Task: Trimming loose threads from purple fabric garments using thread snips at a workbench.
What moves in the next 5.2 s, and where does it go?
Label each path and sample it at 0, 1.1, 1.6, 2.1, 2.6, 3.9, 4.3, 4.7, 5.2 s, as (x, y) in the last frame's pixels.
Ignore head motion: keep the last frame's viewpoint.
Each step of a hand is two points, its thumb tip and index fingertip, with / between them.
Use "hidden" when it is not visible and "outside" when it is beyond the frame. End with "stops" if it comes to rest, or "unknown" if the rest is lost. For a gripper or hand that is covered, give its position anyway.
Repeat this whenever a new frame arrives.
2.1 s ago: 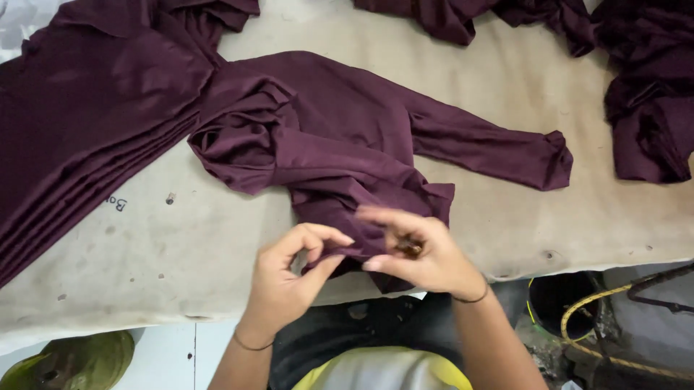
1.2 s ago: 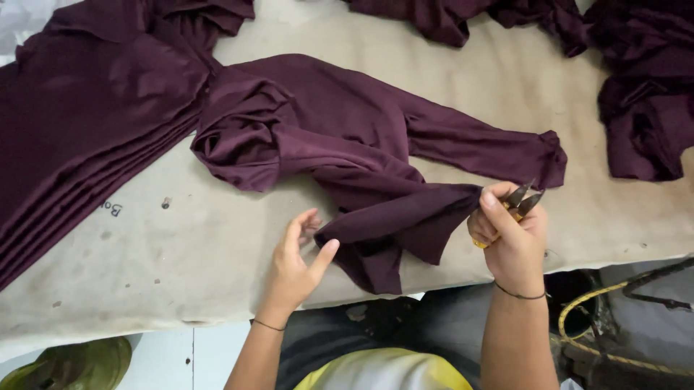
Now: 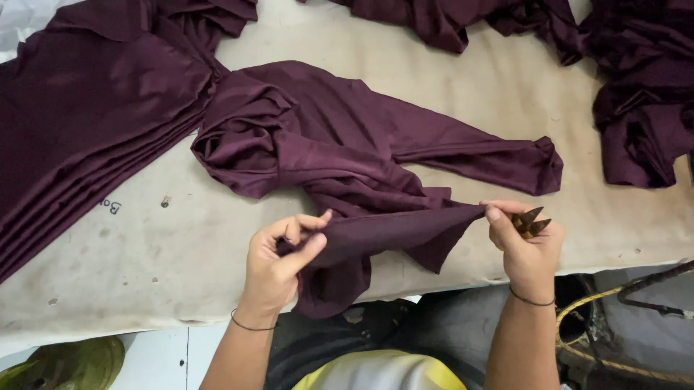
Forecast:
yellow thread snips: (527, 224) (499, 233) (433, 245) (425, 244) (424, 236) (417, 240) (416, 240) (459, 244) (421, 244)
left hand: (323, 240)/(288, 257) (343, 233)/(347, 243) (339, 234)/(348, 242) (341, 230)/(350, 241) (345, 226)/(354, 230) (370, 236)/(382, 230) (377, 240)/(388, 232) (376, 236)/(388, 235) (383, 237)/(389, 230)
right hand: (491, 210)/(493, 202) (467, 220)/(462, 216) (442, 246)/(439, 232) (427, 245)/(427, 232) (433, 236)/(428, 228) (424, 242)/(424, 231) (437, 242)/(420, 236) (431, 252)/(439, 200) (419, 243)/(427, 230)

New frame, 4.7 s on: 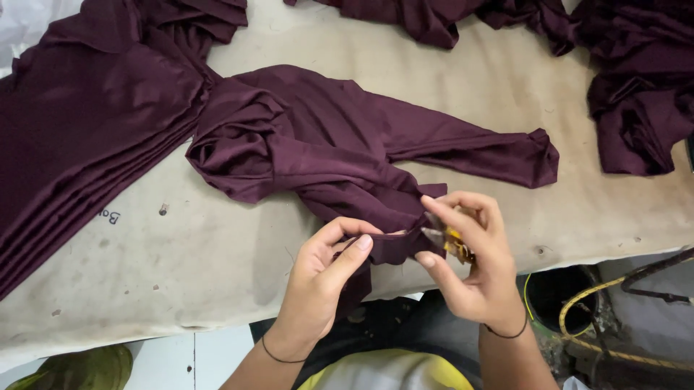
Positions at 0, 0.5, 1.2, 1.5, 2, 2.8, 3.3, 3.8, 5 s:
yellow thread snips: (451, 243) (413, 244) (458, 245) (457, 245) (441, 262) (424, 258) (430, 255) (463, 240) (444, 232)
left hand: (369, 238)/(381, 236) (375, 239)/(381, 231) (372, 251)/(385, 236) (380, 254)/(393, 238) (374, 251)/(386, 237) (383, 253)/(390, 236) (388, 252)/(395, 232) (390, 248)/(396, 228) (331, 228)/(350, 237)
right hand: (423, 251)/(429, 200) (412, 243)/(419, 230) (417, 245)/(427, 243) (428, 238)/(419, 247) (426, 264)/(438, 241) (418, 257)/(425, 241) (418, 257)/(425, 235) (410, 265)/(420, 201) (395, 232)/(402, 185)

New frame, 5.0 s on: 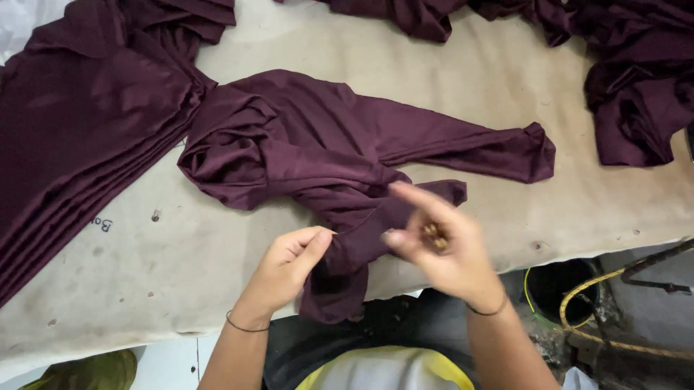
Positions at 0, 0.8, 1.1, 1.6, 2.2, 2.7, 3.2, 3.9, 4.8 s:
yellow thread snips: (435, 236) (458, 215) (450, 233) (421, 271) (452, 216) (450, 283) (442, 278) (416, 271) (408, 263)
left hand: (322, 232)/(342, 241) (296, 266)/(279, 262) (364, 258)/(359, 225) (379, 264)/(377, 264) (356, 261)/(349, 271) (361, 269)/(360, 273) (362, 275)/(362, 275) (368, 267)/(368, 267) (370, 271)/(371, 268)
right hand: (385, 237)/(392, 189) (426, 215)/(433, 228) (422, 231)/(430, 249) (386, 272)/(377, 257) (434, 217)/(408, 207) (428, 286)/(430, 270) (418, 279)/(423, 270) (407, 279)/(420, 261) (407, 270)/(420, 256)

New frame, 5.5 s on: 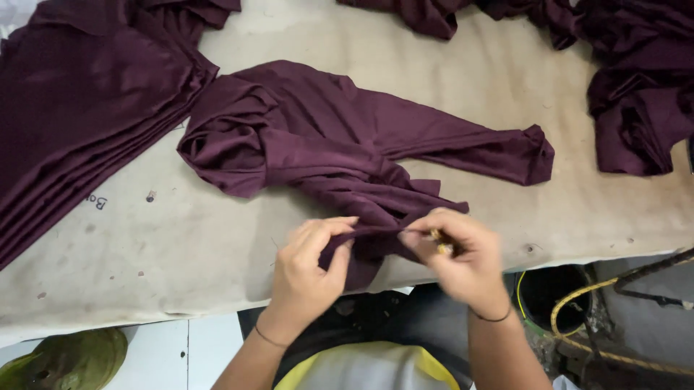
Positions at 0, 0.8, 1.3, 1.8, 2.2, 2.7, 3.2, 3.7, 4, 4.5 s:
purple long-sleeved garment: (334, 160) (345, 165) (353, 167) (340, 169) (335, 168) (352, 174) (345, 188) stops
yellow thread snips: (441, 243) (562, 226) (557, 241) (566, 237) (507, 242) (610, 135) (615, 204) (599, 213) (559, 206) (461, 235)
left hand: (344, 241)/(352, 233) (332, 231)/(326, 214) (308, 244)/(286, 247) (292, 233)/(276, 246) (351, 237)/(349, 232) (373, 258)/(350, 259) (291, 233)/(284, 231) (295, 234)/(295, 232) (314, 240)/(321, 236) (359, 238)/(363, 223)
right hand: (405, 236)/(409, 238) (529, 216)/(531, 214) (524, 234)/(526, 229) (534, 223)/(537, 221) (446, 247)/(484, 183) (549, 118)/(560, 121) (569, 180)/(574, 185) (562, 192)/(568, 194) (525, 195)/(533, 176) (410, 230)/(409, 222)

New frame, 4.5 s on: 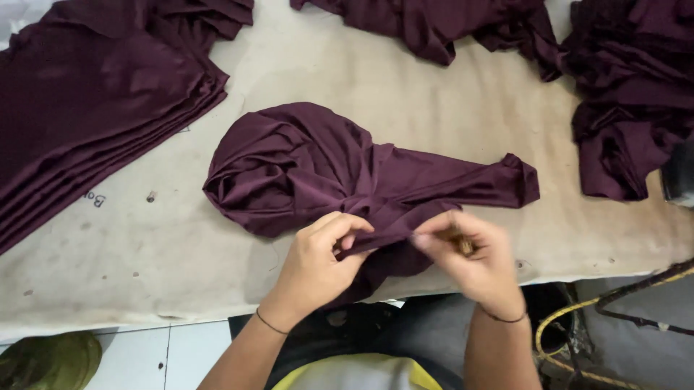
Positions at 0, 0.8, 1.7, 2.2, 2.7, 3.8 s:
purple long-sleeved garment: (352, 195) (356, 191) (350, 191) (346, 183) (347, 182) (356, 197)
yellow thread snips: (464, 245) (557, 208) (503, 219) (426, 239) (436, 216) (558, 169)
left hand: (365, 245)/(370, 230) (310, 249)/(308, 247) (320, 218)/(325, 222) (348, 222)/(341, 208) (404, 256)/(387, 238) (402, 290)/(392, 283)
right hand: (414, 239)/(414, 231) (518, 199)/(519, 200) (473, 207)/(484, 188) (398, 235)/(400, 245) (405, 210)/(414, 226) (519, 152)/(522, 157)

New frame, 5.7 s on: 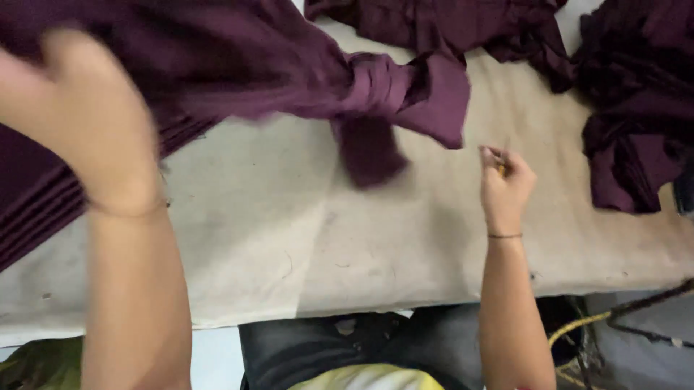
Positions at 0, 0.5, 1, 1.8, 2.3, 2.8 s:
purple long-sleeved garment: (298, 70) (304, 150) (300, 165) (351, 207) (390, 177) (405, 90)
yellow thread snips: (502, 168) (495, 201) (492, 212) stops
left hand: (56, 52)/outside (308, 249)/(303, 233) (260, 191)/(253, 185) (343, 202)/(346, 118) (378, 75)/(380, 64) (372, 15)/(295, 17)
right hand: (486, 152)/(483, 151) (478, 209)/(503, 197) (369, 255)/(365, 243) (376, 190)/(365, 179) (455, 97)/(442, 68) outside

